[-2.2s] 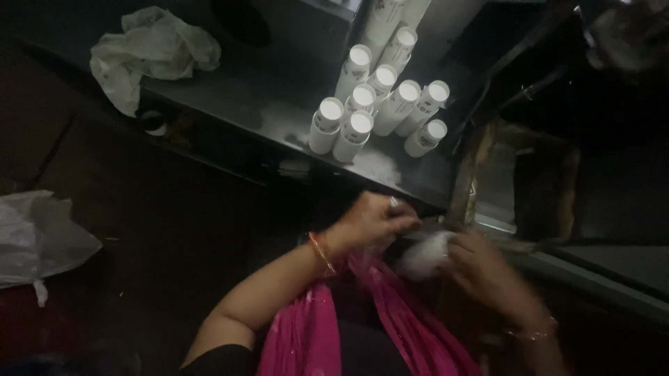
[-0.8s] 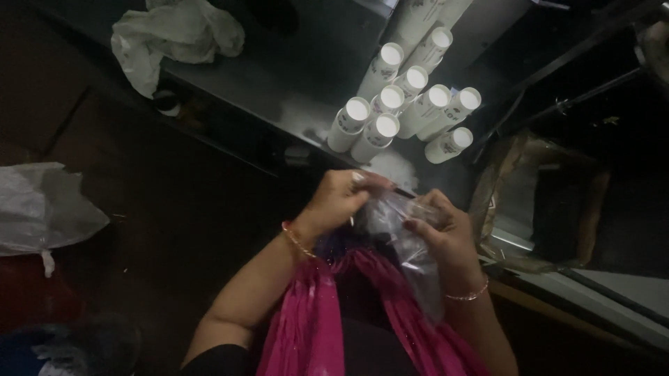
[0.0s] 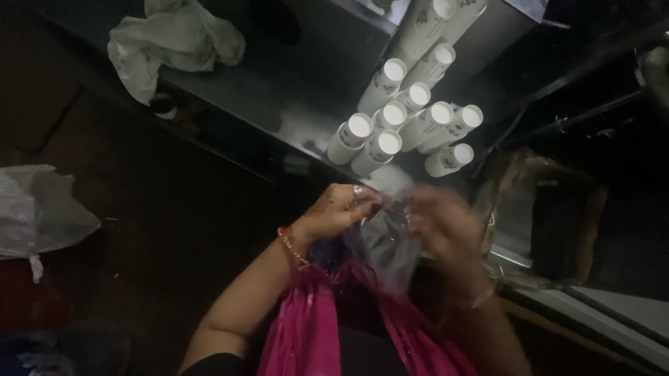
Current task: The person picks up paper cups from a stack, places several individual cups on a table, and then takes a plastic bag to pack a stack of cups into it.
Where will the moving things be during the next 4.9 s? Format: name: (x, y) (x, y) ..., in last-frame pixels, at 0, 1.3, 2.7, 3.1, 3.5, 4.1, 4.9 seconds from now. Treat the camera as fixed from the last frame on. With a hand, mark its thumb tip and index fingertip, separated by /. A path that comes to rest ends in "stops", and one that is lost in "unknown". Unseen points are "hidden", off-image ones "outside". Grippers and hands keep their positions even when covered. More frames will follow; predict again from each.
short stack of white paper cups: (423, 127) (423, 127) (423, 127) (423, 127) (423, 127) (402, 293) hidden
clear plastic bag: (385, 238) (413, 257) (439, 268) (411, 269) (428, 207) (399, 275) hidden
bunch of clear plastic bags: (332, 251) (333, 249) hidden hidden hidden hidden (377, 269)
left hand: (378, 207)/(383, 202) (373, 213)/(360, 203) (405, 222)/(408, 211) (417, 235)/(406, 236) (392, 192)/(401, 192) (422, 192)/(429, 181) (413, 235)/(408, 231)
right hand: (406, 216)/(406, 206) (410, 229)/(419, 229) (427, 227)/(425, 230) (415, 220)/(422, 224) (447, 163)/(447, 160) (414, 214)/(420, 210) (494, 189)/(498, 182)

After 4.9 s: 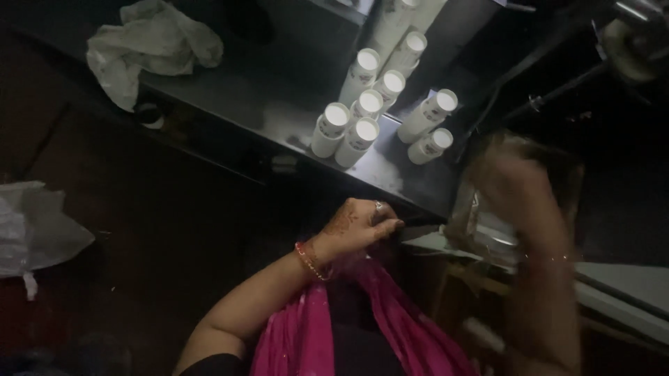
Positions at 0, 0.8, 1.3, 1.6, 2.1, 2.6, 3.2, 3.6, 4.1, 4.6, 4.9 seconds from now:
short stack of white paper cups: (428, 116) (428, 116) (428, 116) (428, 116) (428, 116) (389, 165) (390, 229) (421, 267) hidden hidden hidden
short stack of white paper cups: (390, 89) (390, 89) (390, 89) (390, 89) (390, 89) (390, 89) (390, 89) (390, 89) (390, 89) (390, 89) (393, 123)
clear plastic bag: hidden hidden (392, 229) (429, 255) (419, 242) (404, 199) (389, 223) (422, 264) hidden hidden hidden
clear plastic bag: hidden hidden hidden hidden hidden hidden hidden hidden (396, 207) (375, 219) (370, 254)
bunch of clear plastic bags: (366, 261) (344, 249) (330, 241) hidden hidden hidden (350, 237) (362, 257) hidden hidden hidden
left hand: (399, 225)/(394, 222) (383, 188)/(381, 189) (374, 193)/(380, 189) (392, 207)/(398, 192) (406, 230)/(398, 221) (374, 177)/(375, 171) (391, 175)/(400, 182) (409, 224)/(412, 220) (387, 162)/(392, 160) (386, 192)/(375, 198) (376, 224)/(371, 221)
right hand: (474, 177)/(477, 169) (374, 237)/(373, 222) (405, 242)/(411, 251) (392, 225)/(399, 213) (392, 203)/(402, 209) (395, 151)/(394, 147) (406, 187)/(406, 184) (441, 270)/(440, 252) (414, 205)/(410, 204) (403, 113)/(411, 99) (393, 129)/(406, 119)

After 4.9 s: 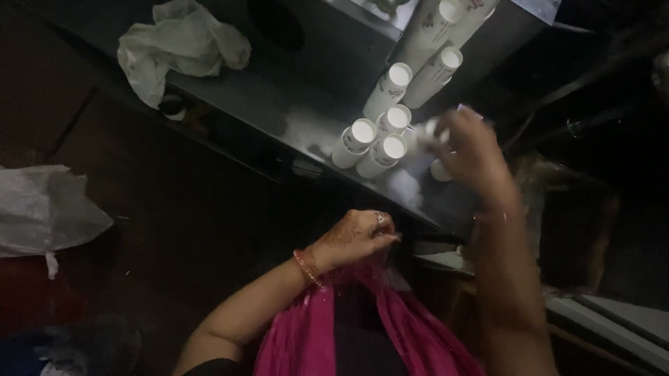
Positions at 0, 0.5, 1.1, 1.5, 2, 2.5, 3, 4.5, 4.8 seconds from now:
short stack of white paper cups: (421, 138) (401, 165) (401, 165) (405, 179) (408, 253) (514, 333) hidden hidden hidden
clear plastic bag: (387, 269) (408, 258) (425, 234) (409, 195) (410, 245) (514, 327) hidden hidden hidden
clear plastic bag: hidden hidden hidden hidden hidden hidden hidden (406, 237) (418, 246)
bunch of clear plastic bags: hidden hidden hidden hidden hidden hidden (394, 254) (360, 252) hidden
left hand: (395, 239)/(390, 235) (407, 223)/(419, 204) (405, 225)/(409, 224) (378, 183)/(379, 177) (420, 187)/(423, 181) (457, 241)/(462, 235) (443, 224)/(441, 218) (411, 197)/(408, 200) (408, 217)/(407, 214)
right hand: (420, 143)/(435, 133) (403, 234)/(405, 221) (424, 196)/(429, 199) (407, 173)/(411, 166) (416, 211)/(418, 206) (510, 306)/(510, 300) (510, 212)/(516, 208) (435, 223)/(438, 222) (408, 97)/(415, 78)

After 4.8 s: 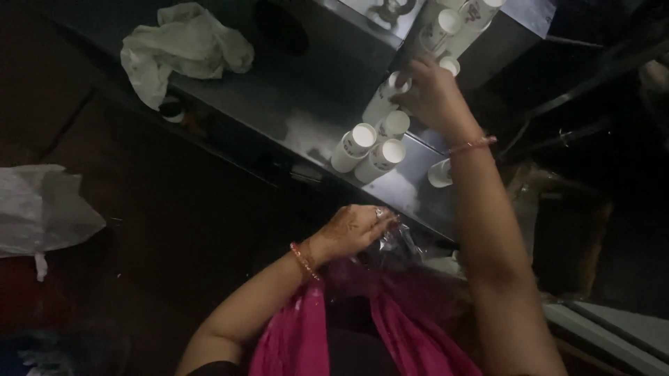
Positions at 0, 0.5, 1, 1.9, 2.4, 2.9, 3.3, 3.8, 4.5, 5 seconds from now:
short stack of white paper cups: (385, 99) (392, 168) (392, 161) (393, 215) (399, 271) hidden hidden hidden hidden hidden
short stack of white paper cups: (391, 127) (391, 127) (391, 127) (391, 127) (391, 127) (391, 127) (392, 123) (397, 167) (402, 164) (402, 164)
clear plastic bag: (402, 251) (396, 256) (408, 243) (393, 222) (403, 263) hidden hidden hidden hidden hidden
clear plastic bag: hidden hidden hidden hidden hidden hidden hidden hidden (382, 254) (381, 223)
bunch of clear plastic bags: hidden hidden hidden (363, 259) (350, 286) (354, 253) (322, 235) (333, 236) (335, 250) (345, 249)
left hand: (393, 221)/(393, 218) (386, 237)/(401, 231) (398, 210)/(405, 203) (367, 198)/(366, 197) (418, 255)/(423, 223) (392, 208)/(393, 205) (329, 156)/(328, 152) (355, 178)/(346, 173) (387, 181)/(374, 178) (362, 169)/(365, 161)
right hand: (393, 102)/(400, 84) (412, 176)/(421, 162) (433, 209)/(427, 218) (405, 193)/(403, 182) (457, 211)/(465, 204) (486, 270)/(488, 262) (397, 134)/(397, 118) (426, 183)/(426, 172) (394, 225)/(400, 214) (386, 227)/(392, 222)

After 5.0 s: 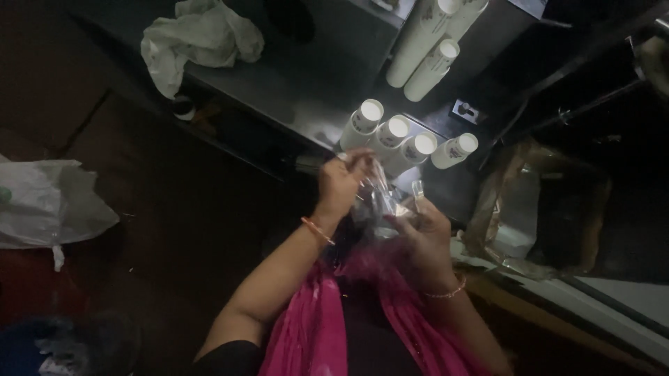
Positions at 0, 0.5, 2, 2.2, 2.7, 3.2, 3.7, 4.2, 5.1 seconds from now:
short stack of white paper cups: (410, 154) (410, 154) (407, 181) (392, 227) (403, 277) hidden hidden hidden hidden
short stack of white paper cups: (432, 70) (432, 70) (432, 70) (432, 70) (432, 70) (432, 70) (430, 120) (406, 164) (406, 164)
clear plastic bag: (387, 214) (411, 232) (410, 218) (390, 235) (405, 272) hidden hidden hidden hidden
clear plastic bag: hidden hidden hidden hidden hidden hidden hidden (386, 238) (421, 245)
bunch of clear plastic bags: (350, 240) (336, 236) (355, 257) (357, 264) (358, 278) (378, 260) (355, 255) (358, 254) hidden
left hand: (367, 160)/(370, 152) (379, 191)/(373, 187) (377, 189)/(375, 187) (383, 197)/(384, 192) (431, 258)/(433, 239) (415, 219)/(410, 218) (382, 220)/(374, 218) (391, 196)/(389, 197) (394, 202)/(399, 195)
right hand: (392, 217)/(397, 212) (412, 229)/(422, 237) (409, 178)/(413, 169) (413, 188)/(409, 182) (448, 250)/(447, 248) (493, 216)/(479, 222) (436, 125)/(452, 113) (414, 209)/(417, 206) (440, 227)/(432, 230)

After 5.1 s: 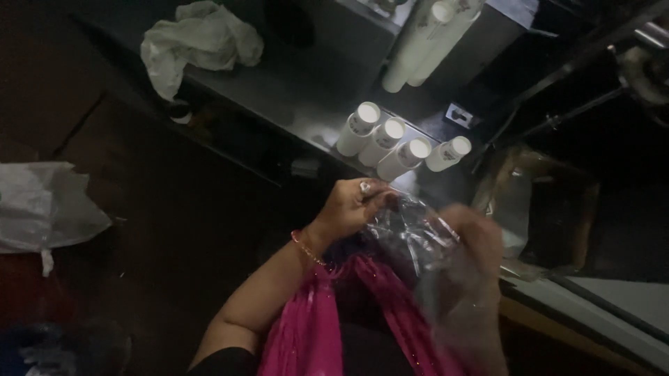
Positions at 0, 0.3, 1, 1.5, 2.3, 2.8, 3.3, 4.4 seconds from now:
short stack of white paper cups: (402, 160) (402, 160) (402, 160) (391, 232) hidden hidden hidden hidden
clear plastic bag: (418, 240) (432, 231) (462, 196) (388, 239) hidden hidden hidden hidden
bunch of clear plastic bags: hidden hidden hidden (353, 279) (387, 259) (364, 241) (367, 222) (413, 277)
left hand: (391, 198)/(396, 191) (397, 199)/(402, 180) (388, 167)/(393, 163) (399, 177)/(401, 171) (424, 224)/(422, 223) (383, 200)/(376, 206) (385, 160)/(393, 161) (369, 182)/(380, 185)
right hand: (437, 222)/(428, 225) (428, 219)/(417, 208) (438, 149)/(437, 147) (418, 183)/(418, 183) (568, 306)/(554, 300) unknown

